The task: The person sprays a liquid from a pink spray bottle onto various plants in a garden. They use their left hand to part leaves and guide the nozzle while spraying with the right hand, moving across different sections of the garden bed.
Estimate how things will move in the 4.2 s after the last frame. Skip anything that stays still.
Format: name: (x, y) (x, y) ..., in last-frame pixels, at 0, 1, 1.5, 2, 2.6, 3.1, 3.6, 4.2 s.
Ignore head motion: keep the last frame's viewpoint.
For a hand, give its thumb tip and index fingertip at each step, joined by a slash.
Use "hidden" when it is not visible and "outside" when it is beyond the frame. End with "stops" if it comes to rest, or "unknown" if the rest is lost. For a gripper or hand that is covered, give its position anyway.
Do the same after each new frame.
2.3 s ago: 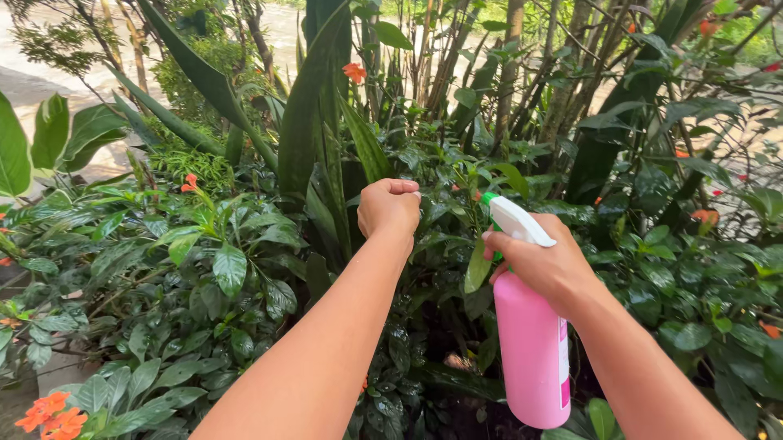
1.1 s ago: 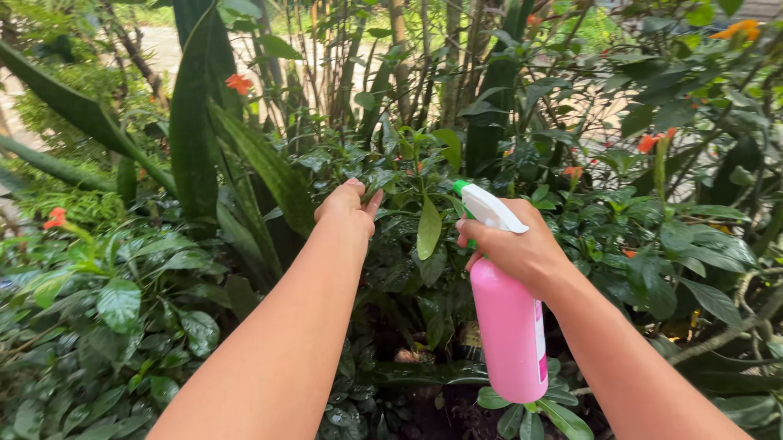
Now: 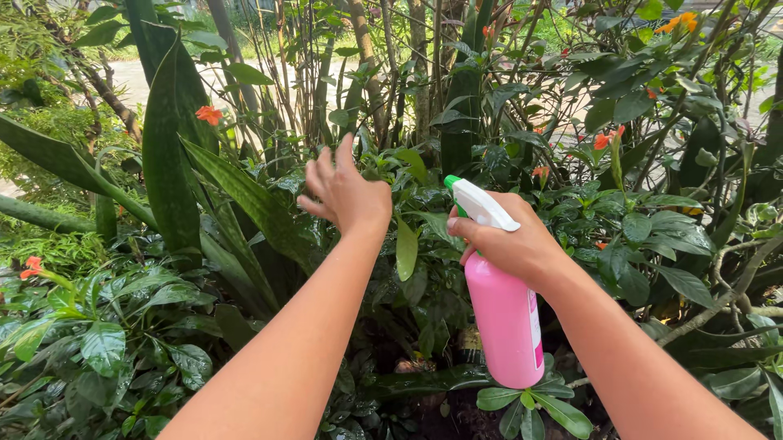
pink spray bottle: (502, 297) (515, 300) (478, 298) (431, 306) (431, 306) (411, 309) (345, 306) (232, 353)
left hand: (374, 192)/(348, 142) (386, 217)/(385, 174) (361, 213)/(353, 189) (305, 223)/(302, 222) (305, 214)/(294, 211) (333, 205)/(327, 198) (262, 220)/(256, 212) (126, 299)/(104, 277)
right hand: (452, 225)/(454, 225) (461, 231)/(457, 230) (425, 235)/(427, 235) (374, 241)/(371, 241) (373, 237)/(375, 238) (351, 242)/(359, 250) (297, 247)/(308, 243) (159, 320)/(178, 319)

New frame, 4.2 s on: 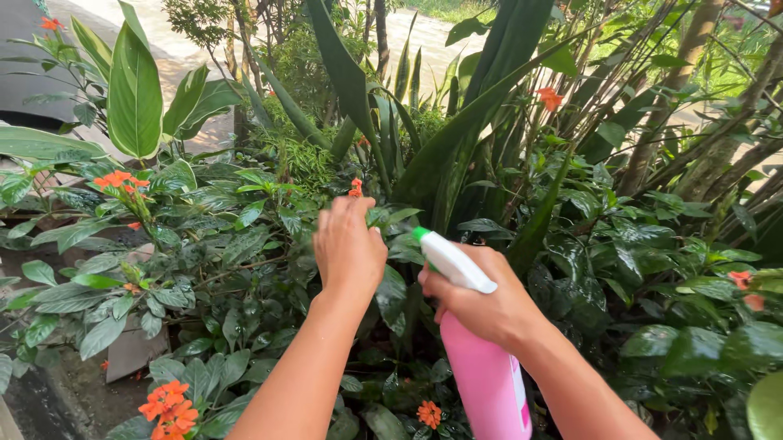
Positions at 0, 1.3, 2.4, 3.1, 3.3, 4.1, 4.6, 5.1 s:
pink spray bottle: (480, 354) (461, 348) (459, 340) (444, 338) (440, 335) (453, 334) (449, 327) (449, 328)
left hand: (376, 233)/(369, 203) (360, 237)/(342, 202) (371, 232)/(358, 191) (337, 214)/(330, 201) (340, 210)/(332, 205) (354, 201)/(347, 204) (348, 196)/(343, 210) (348, 199)/(344, 206)
right hand: (424, 281)/(433, 286) (406, 278)/(414, 279) (407, 265)/(416, 273) (387, 272)/(389, 264) (383, 270)/(388, 267) (401, 270)/(402, 268) (398, 264)/(400, 260) (395, 263)/(398, 261)

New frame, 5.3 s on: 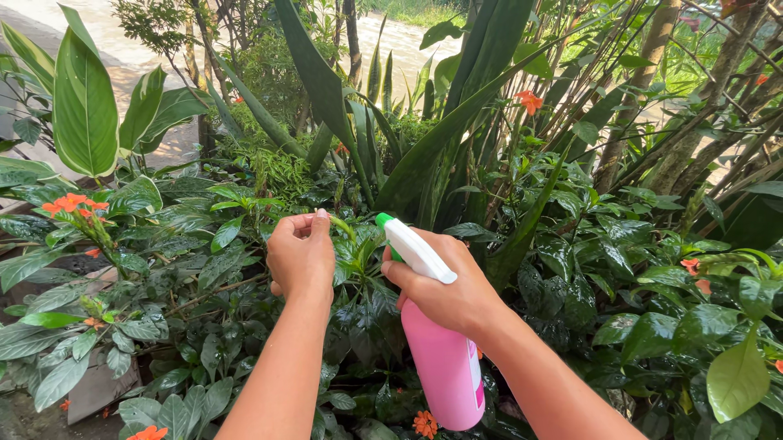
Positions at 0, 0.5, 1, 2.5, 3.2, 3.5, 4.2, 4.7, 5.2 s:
pink spray bottle: (439, 334) (446, 351) (434, 357) (406, 344) (403, 349) (409, 357) (405, 352) (405, 356) (406, 350)
left hand: (323, 215)/(319, 225) (318, 216)/(320, 227) (276, 226)/(274, 234) (252, 244)/(250, 234) (257, 251)/(253, 244) (244, 250)/(246, 243) (244, 250)/(244, 243) (246, 246)/(245, 240) (252, 251)/(250, 242)
right hand: (387, 270)/(390, 267) (381, 287)/(386, 284) (364, 298)/(370, 297) (348, 282)/(349, 276) (334, 294)/(338, 290) (330, 307)/(347, 308) (338, 296)/(341, 295) (325, 309)/(339, 308) (334, 292)/(342, 291)

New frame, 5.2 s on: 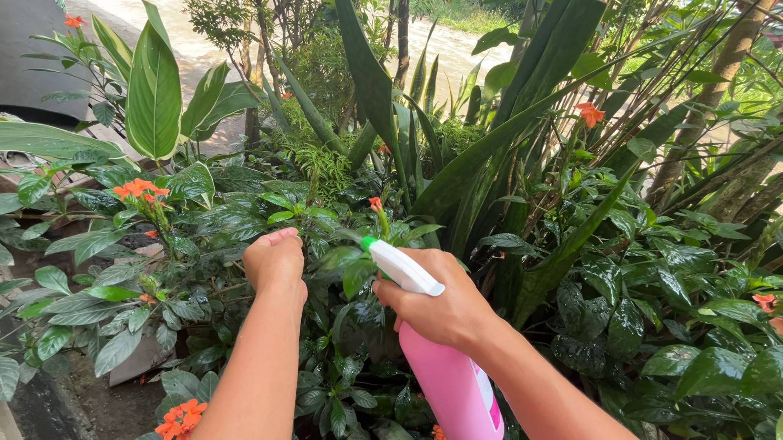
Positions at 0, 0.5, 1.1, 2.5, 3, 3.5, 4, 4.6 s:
pink spray bottle: (444, 356) (441, 359) (441, 354) (443, 354) (422, 329) (449, 283) (442, 280) (374, 316)
left hand: (296, 243)/(295, 233) (299, 240)/(295, 233) (303, 242)/(297, 235) (312, 247)/(306, 237) (357, 213)/(348, 207) (441, 247)/(442, 207) (471, 265)/(443, 188) (391, 251)/(369, 241)
right hand: (377, 290)/(384, 290) (372, 301)/(379, 296) (380, 293)/(382, 289) (382, 282)/(388, 281) (378, 249)/(389, 247) (440, 200)/(443, 198) (408, 210)/(425, 191) (398, 211)/(401, 185)

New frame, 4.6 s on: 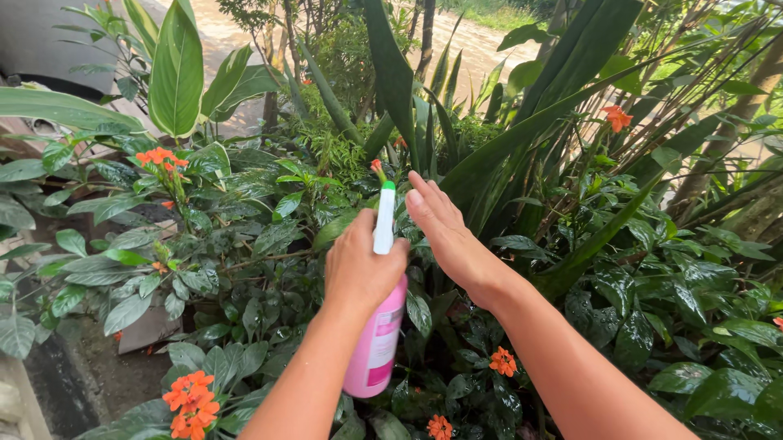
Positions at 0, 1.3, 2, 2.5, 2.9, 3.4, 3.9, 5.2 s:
pink spray bottle: (378, 303) (347, 387) (354, 415) (357, 437) (364, 423) (377, 423) (369, 406) (372, 421)
left hand: (401, 241)/(379, 229) (369, 296)/(359, 282) (374, 308)/(351, 293) (374, 327)/(359, 311) (385, 329)/(371, 306) (398, 315)/(387, 303) (376, 302)/(364, 293) (384, 315)/(372, 308)
right hand: (411, 200)/(415, 175) (440, 244)/(436, 221) (427, 277)/(437, 218) (409, 293)/(432, 232) (420, 302)/(445, 232) (425, 298)/(436, 214) (433, 307)/(438, 247) (422, 306)/(439, 232)

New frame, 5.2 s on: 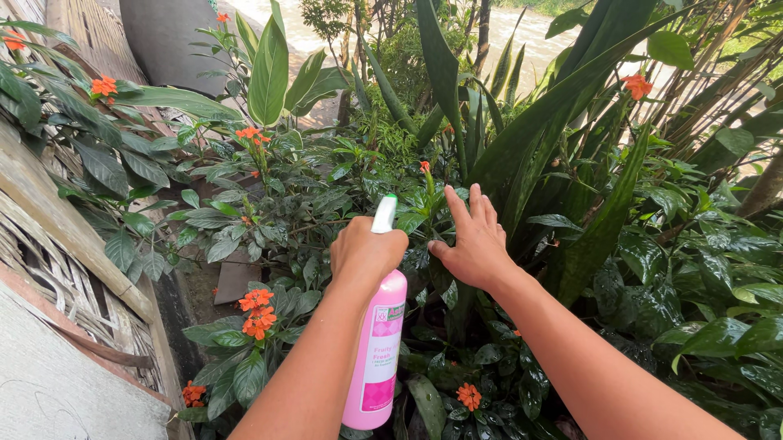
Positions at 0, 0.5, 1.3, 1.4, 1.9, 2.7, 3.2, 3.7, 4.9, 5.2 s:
pink spray bottle: (377, 324) (386, 323) (396, 316) (397, 311) (405, 290) (444, 262) (500, 287) (516, 289) (528, 284) (522, 287)
left hand: (391, 241)/(386, 240) (414, 241)/(407, 235) (423, 242)/(418, 238) (422, 242)/(420, 237) (428, 225)/(419, 215) (506, 225)/(446, 182) (437, 208)/(413, 176) (432, 202)/(404, 166) (426, 204)/(402, 166) (422, 207)/(396, 169)
right hand: (431, 248)/(450, 186) (429, 245)/(454, 188) (430, 244)/(453, 185) (430, 245)/(454, 186) (432, 246)/(438, 194) (438, 224)/(445, 192) (463, 226)/(457, 223) (469, 231)/(464, 228) (491, 217)/(486, 220) (485, 222)/(480, 221)

